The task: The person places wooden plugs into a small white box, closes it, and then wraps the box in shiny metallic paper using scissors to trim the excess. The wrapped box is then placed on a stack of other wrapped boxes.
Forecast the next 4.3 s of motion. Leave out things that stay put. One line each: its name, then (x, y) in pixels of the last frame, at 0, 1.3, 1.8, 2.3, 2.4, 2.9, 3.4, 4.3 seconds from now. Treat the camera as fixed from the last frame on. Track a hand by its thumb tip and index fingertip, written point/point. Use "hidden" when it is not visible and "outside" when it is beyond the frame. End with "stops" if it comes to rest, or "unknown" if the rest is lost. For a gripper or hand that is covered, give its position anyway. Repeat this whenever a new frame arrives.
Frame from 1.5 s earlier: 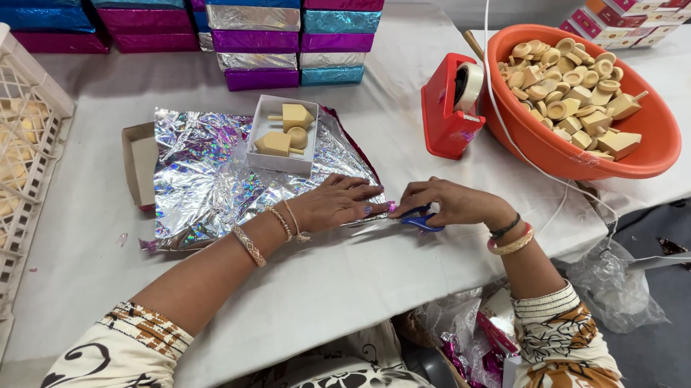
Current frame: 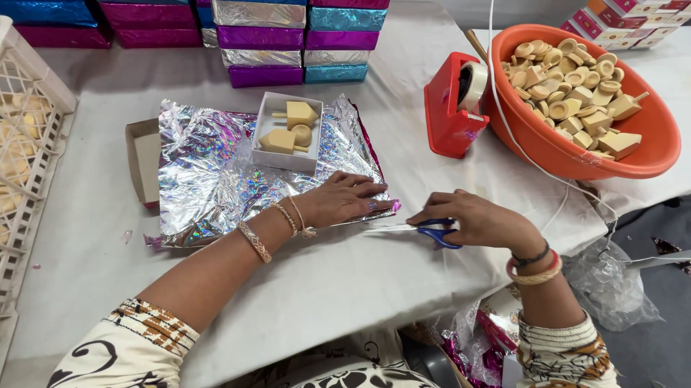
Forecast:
blue-handled scissors: (423, 228) (394, 227) (438, 232) (429, 227) (424, 227) (399, 226) (373, 232) (340, 239)
left hand: (368, 205)/(393, 205) (369, 208)/(394, 203) (369, 206)/(396, 204) (369, 205)/(397, 205) (370, 205)/(396, 205) (369, 207)/(396, 204) (369, 215)/(380, 206) (366, 199)/(371, 194)
right hand: (438, 245)/(409, 224) (410, 245)/(384, 222) (453, 255)/(425, 224) (445, 249)/(418, 221) (439, 248)/(412, 221) (415, 246)/(389, 219) (391, 250)/(364, 227) (360, 255)/(330, 233)

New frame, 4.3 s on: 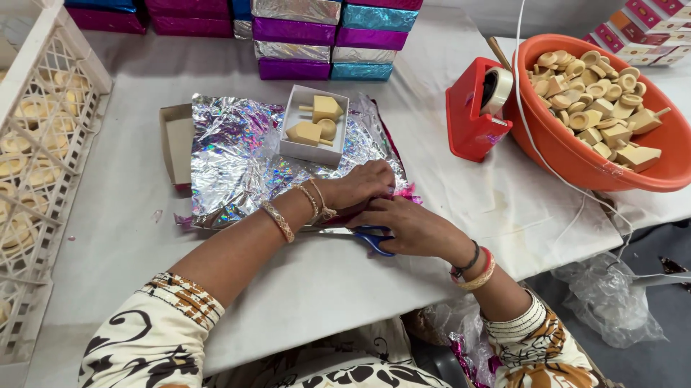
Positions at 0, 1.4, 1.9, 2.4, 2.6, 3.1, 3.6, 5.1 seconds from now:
blue-handled scissors: (358, 234) (320, 252) (279, 223) (264, 225) (265, 223) (264, 224) (249, 230) (486, 194)
shiny metallic wrapping sheet: (289, 166) (307, 161) (318, 157) (316, 158) (315, 159) (311, 162) (306, 163) (295, 161)
left hand: (383, 197)/(388, 192) (417, 206)/(399, 201) (413, 218)/(399, 215) (413, 213)/(398, 213) (413, 212)/(398, 211) (411, 211)/(395, 210) (406, 212)/(390, 210) (383, 193)/(381, 190)
right hand: (377, 251)/(349, 227) (319, 247)/(312, 227) (300, 242)/(280, 224) (290, 243)/(263, 222) (296, 240)/(265, 222) (297, 238)/(267, 228) (284, 242)/(255, 234) (413, 176)/(411, 161)

